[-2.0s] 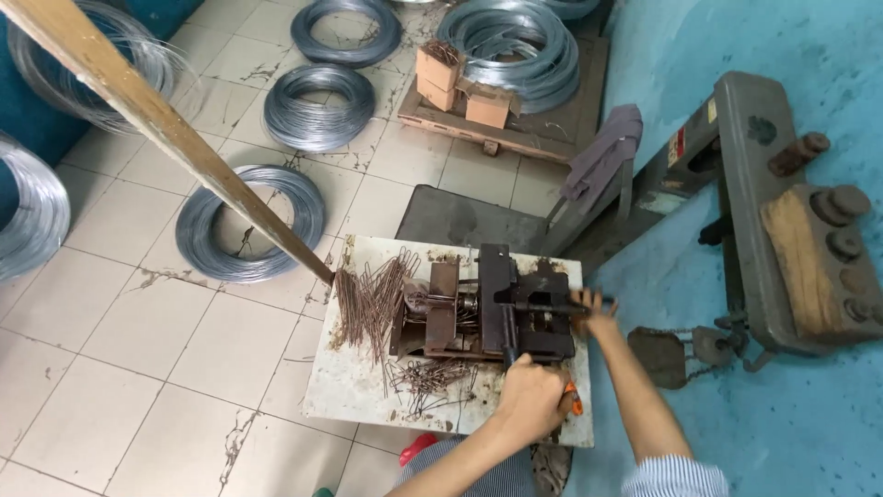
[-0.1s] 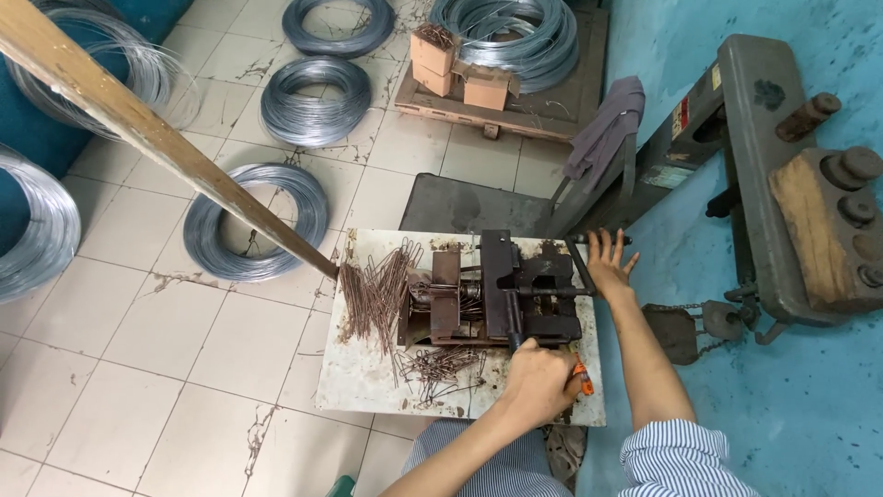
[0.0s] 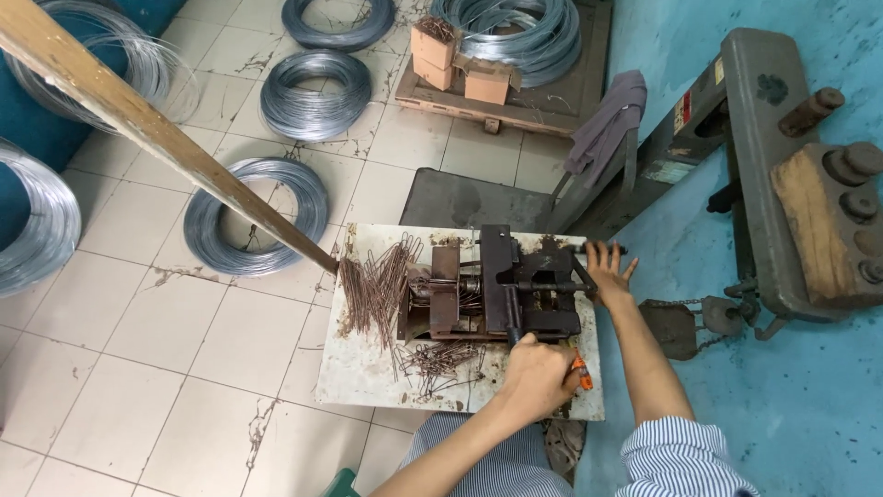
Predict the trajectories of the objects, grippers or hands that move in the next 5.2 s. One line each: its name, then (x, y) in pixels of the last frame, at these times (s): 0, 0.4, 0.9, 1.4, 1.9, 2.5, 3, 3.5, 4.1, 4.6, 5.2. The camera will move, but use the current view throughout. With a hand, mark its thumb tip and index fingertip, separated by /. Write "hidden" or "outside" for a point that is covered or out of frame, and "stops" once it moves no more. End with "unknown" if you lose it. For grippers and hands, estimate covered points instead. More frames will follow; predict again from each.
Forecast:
black metal crank handle: (581, 268) (585, 315) (594, 347) (620, 445) (620, 445) (620, 445) (592, 313) (603, 316) (593, 299) stops
black hinged clamp lever: (512, 309) (511, 310) (513, 313) (513, 333) (516, 235) (485, 130) (483, 142) stops
left hand: (574, 369)/(559, 380) (566, 367)/(561, 382) (574, 356)/(568, 358) (470, 255)/(456, 234) (460, 259)/(458, 238) (458, 260)/(457, 239) (458, 264)/(457, 240) (455, 263)/(455, 237) (453, 265)/(457, 241) (375, 294)/(372, 281) (383, 304)/(371, 307)
right hand: (607, 277)/(596, 248) (591, 344)/(587, 321) (582, 349)/(604, 319) (507, 402)/(521, 389) (502, 217)/(522, 196) (475, 115)/(495, 103) (585, 240)/(586, 249) (601, 273)/(588, 283) (574, 269)/(578, 266) (427, 295)/(428, 291) (422, 306)/(420, 282)

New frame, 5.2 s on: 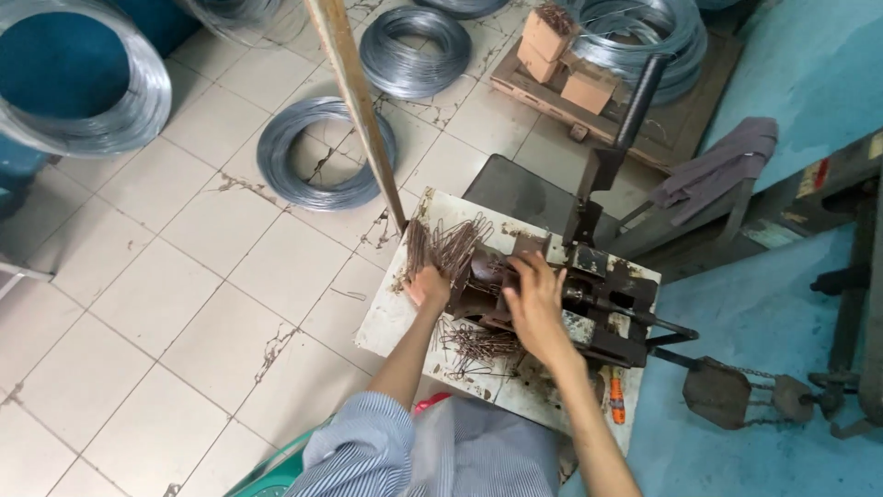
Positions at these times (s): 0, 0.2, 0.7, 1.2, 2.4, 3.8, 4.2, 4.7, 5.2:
thin bent copper-colored wire: hidden hidden hidden (427, 267) (455, 274) (525, 272) (547, 279) (535, 277) (542, 274)
left hand: (446, 274)/(433, 273) (443, 273)/(431, 270) (445, 275)/(434, 272) (438, 265)/(427, 271) (461, 254)/(458, 250) (513, 267)/(518, 258) (560, 289)/(559, 286) (526, 256)/(535, 250) (526, 256)/(527, 249)
right hand: (508, 289)/(512, 264) (578, 276)/(561, 264) (589, 275)/(577, 275) (576, 276)/(564, 277) (573, 277)/(561, 279) (536, 291)/(543, 273) (556, 287)/(546, 279) (548, 282)/(544, 283) (547, 284)/(548, 280)

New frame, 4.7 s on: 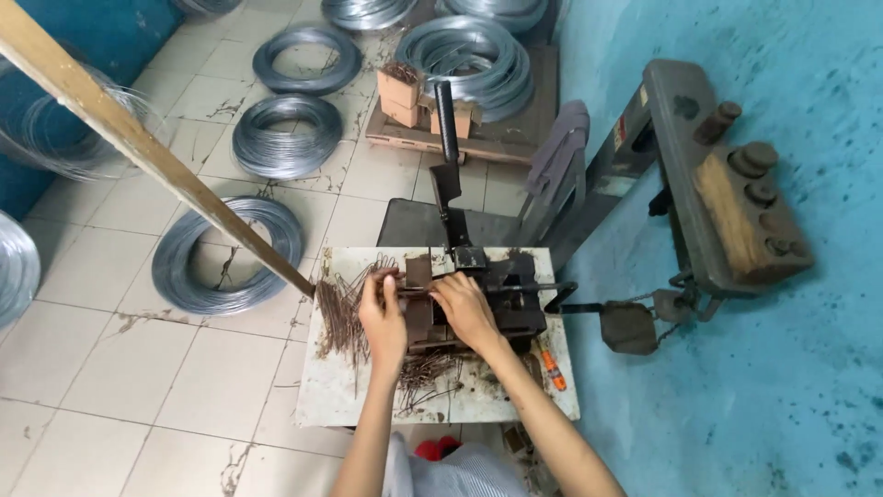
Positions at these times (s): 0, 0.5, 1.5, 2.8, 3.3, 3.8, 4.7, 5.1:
thin bent copper-colored wire: (414, 289) (422, 284) (426, 285) (434, 287) (438, 285) (440, 285) stops
left hand: (389, 274)/(398, 266) (398, 274)/(398, 268) (400, 268)/(405, 270) (417, 291)/(416, 282) (418, 310)/(427, 286) (417, 319)/(428, 286) stops
right hand: (432, 290)/(432, 292) (433, 292)/(434, 288) (447, 284)/(446, 281) (452, 289)/(456, 287) (450, 289)/(454, 288) (453, 292)/(462, 284) (466, 295)/(470, 296) (468, 292)/(464, 282)

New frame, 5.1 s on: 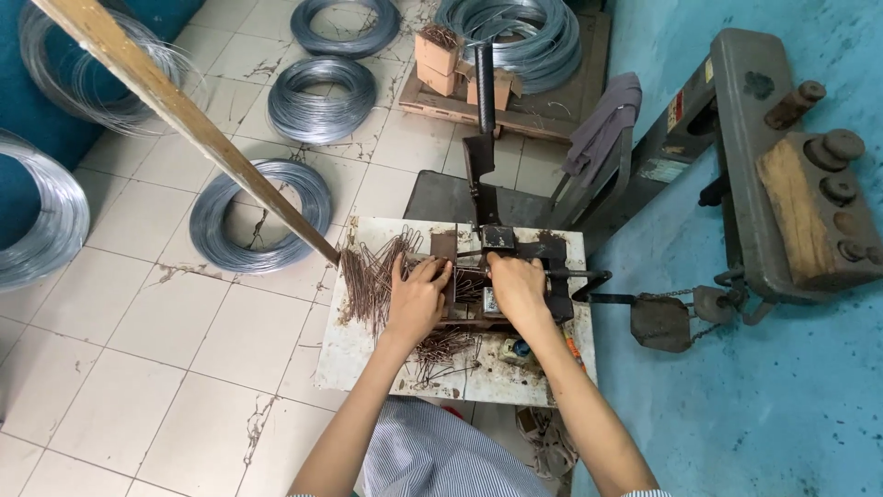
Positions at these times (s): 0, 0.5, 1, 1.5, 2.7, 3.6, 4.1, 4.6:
black metal crank handle: (590, 287) (590, 287) (590, 287) (590, 287) (599, 290) (580, 287) (611, 222) (577, 281)
left hand: (438, 297)/(451, 269) (440, 294)/(450, 269) (466, 297)/(453, 266) (460, 307)/(464, 269) (458, 308)/(463, 271) (460, 295)/(449, 260) stops
right hand: (491, 274)/(487, 264) (466, 310)/(464, 304) (450, 342)/(455, 326) (517, 299)/(512, 295) (585, 266)/(593, 278) (579, 261)/(582, 285) (584, 260)/(583, 245) (580, 266)/(574, 284)

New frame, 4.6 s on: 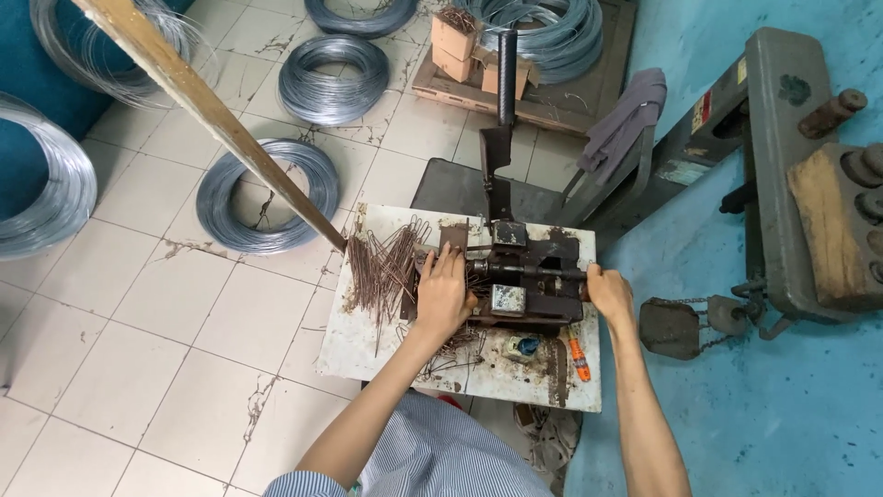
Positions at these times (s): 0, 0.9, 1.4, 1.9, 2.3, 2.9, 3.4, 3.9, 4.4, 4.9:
black metal crank handle: (590, 286) (592, 287) (628, 237) (598, 271) (600, 280) (607, 292) (604, 291) (604, 292) (599, 284) (594, 289)
black hinged clamp lever: (505, 123) (505, 123) (505, 123) (505, 123) (505, 123) (503, 129) (529, 254) (519, 302) (518, 296) (516, 295)
left hand: (466, 297)/(463, 260) (469, 300)/(463, 260) (468, 300)/(464, 260) (468, 300)/(463, 260) (469, 277)/(460, 257) (530, 109)/(499, 69) (584, 263)/(559, 264) (535, 440)/(558, 387) (577, 388)/(564, 378) (566, 394)/(569, 373)
right hand: (595, 271)/(587, 288) (599, 266)/(593, 286) (608, 268)/(602, 255) (604, 266)/(590, 282) (599, 263)/(593, 280) (599, 265)/(599, 277) (598, 266)/(593, 278) (601, 269)/(594, 272) (617, 238)/(604, 226) (581, 257)/(577, 261)

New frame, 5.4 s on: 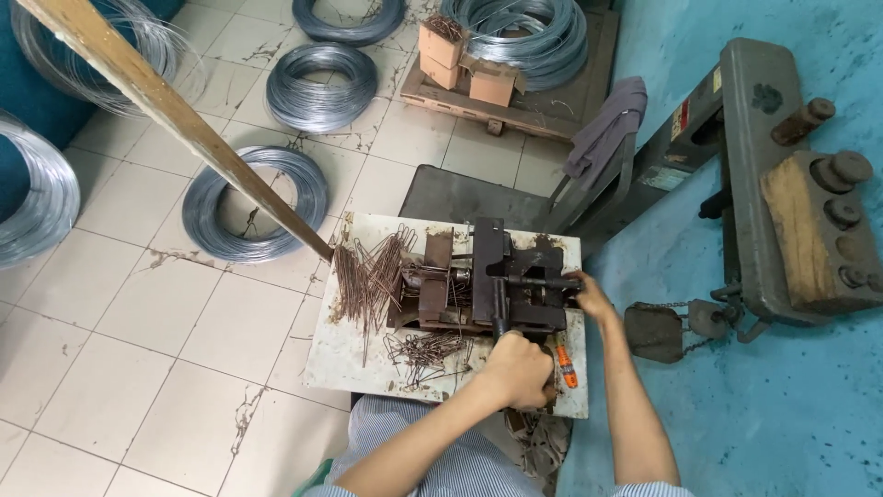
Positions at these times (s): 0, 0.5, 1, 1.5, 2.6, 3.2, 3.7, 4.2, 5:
black metal crank handle: (571, 287) (581, 337) (613, 279) (589, 243) (610, 319) (583, 255) (575, 315) (599, 329) (594, 242)
left hand: (546, 396)/(524, 385) (553, 378)/(528, 380) (560, 388)/(518, 394) (563, 377)/(528, 378) (540, 389)/(523, 392) (558, 374)/(543, 369) (557, 375)/(544, 364) (546, 383)/(525, 386) (556, 387)/(526, 380)
right hand: (568, 282)/(568, 277) (591, 391)/(594, 390) (648, 294)/(635, 269) (600, 223)/(616, 183) (661, 352)/(639, 334) (592, 236)/(599, 209) (577, 347)/(569, 347) (636, 386)/(636, 379) (627, 189)/(630, 182)

